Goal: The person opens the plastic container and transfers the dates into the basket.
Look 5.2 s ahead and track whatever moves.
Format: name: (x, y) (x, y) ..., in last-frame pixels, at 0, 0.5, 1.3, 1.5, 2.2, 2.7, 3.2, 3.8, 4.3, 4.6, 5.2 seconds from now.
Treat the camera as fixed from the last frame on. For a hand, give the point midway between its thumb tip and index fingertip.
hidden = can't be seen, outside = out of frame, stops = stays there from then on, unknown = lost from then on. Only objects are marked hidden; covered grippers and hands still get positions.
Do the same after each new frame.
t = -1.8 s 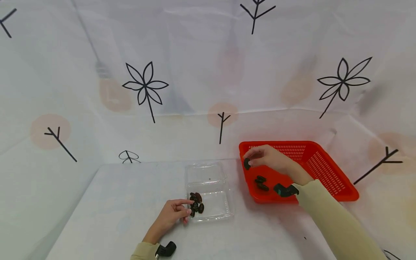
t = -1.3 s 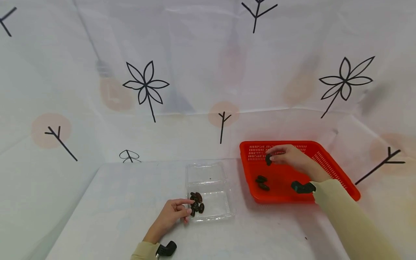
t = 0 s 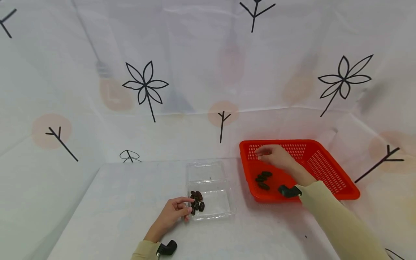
dark brown date: (202, 207) (202, 207) (202, 207) (202, 208) (202, 213) (204, 212) (215, 193) (257, 169) (275, 168) (278, 168) (273, 181)
right hand: (263, 156) (236, 165) (208, 198) (209, 205) (209, 216) (209, 213) (219, 194) (263, 170) (280, 169) (283, 168) (283, 166)

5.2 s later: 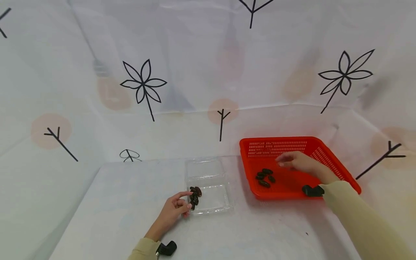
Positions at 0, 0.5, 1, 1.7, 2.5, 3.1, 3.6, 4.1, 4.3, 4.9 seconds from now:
reddish-brown date: (198, 191) (198, 191) (198, 191) (198, 191) (206, 205) (204, 209) (205, 208) (209, 197) (213, 188) (242, 160)
right hand: (283, 164) (259, 164) (230, 171) (207, 189) (208, 197) (212, 210) (213, 209) (215, 198) (217, 189) (247, 161)

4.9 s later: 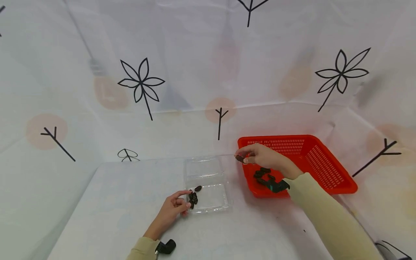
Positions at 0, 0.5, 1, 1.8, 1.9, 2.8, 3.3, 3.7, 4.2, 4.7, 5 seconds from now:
reddish-brown date: (240, 158) (265, 159) (273, 164) (273, 175) stops
dark brown date: (198, 188) (198, 188) (198, 188) (198, 188) (198, 188) (198, 188) (198, 188) (198, 188) (200, 201) (203, 207) (205, 208)
right hand: (246, 159) (270, 159) (279, 165) (278, 163) (275, 161) (239, 167) (220, 179) (208, 185) (206, 194) (208, 207) (211, 209)

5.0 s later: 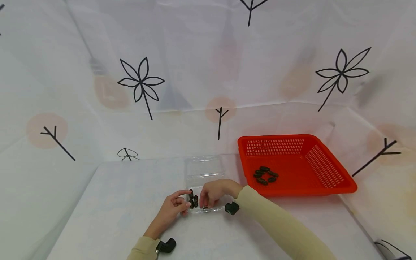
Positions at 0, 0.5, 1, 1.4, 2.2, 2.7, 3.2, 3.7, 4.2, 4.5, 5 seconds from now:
dark brown date: (205, 207) (205, 207) (207, 204) (214, 192) (254, 167) (280, 161) (284, 163) (272, 171) stops
right hand: (211, 208) (211, 209) (212, 204) (219, 194) (260, 167) (284, 160) (290, 162) (289, 160) (273, 159) (260, 162) (243, 167)

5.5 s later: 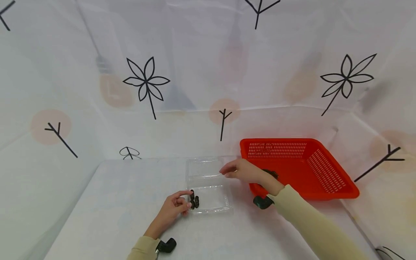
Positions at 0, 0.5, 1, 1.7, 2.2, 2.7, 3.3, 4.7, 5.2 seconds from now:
dark brown date: (197, 201) (197, 201) (197, 201) (197, 207) (197, 208) (204, 207) (212, 194) (275, 167) (288, 165)
right hand: (228, 176) (213, 185) (203, 196) (204, 208) (205, 209) (209, 208) (217, 195) (279, 166) (292, 164)

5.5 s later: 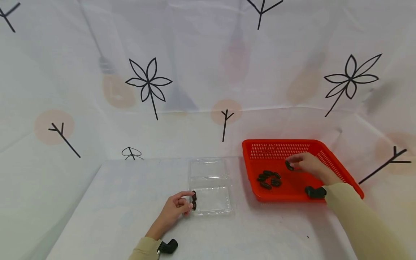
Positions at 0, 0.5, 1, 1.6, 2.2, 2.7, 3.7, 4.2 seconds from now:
dark brown date: (289, 166) (282, 175) stops
dark brown date: (194, 207) (194, 207) (194, 207) (194, 207) (194, 207) (196, 209) (199, 209) (209, 206)
right hand: (295, 164) (293, 164) (266, 166) (232, 178) (206, 199) (203, 209) (206, 210) (214, 208)

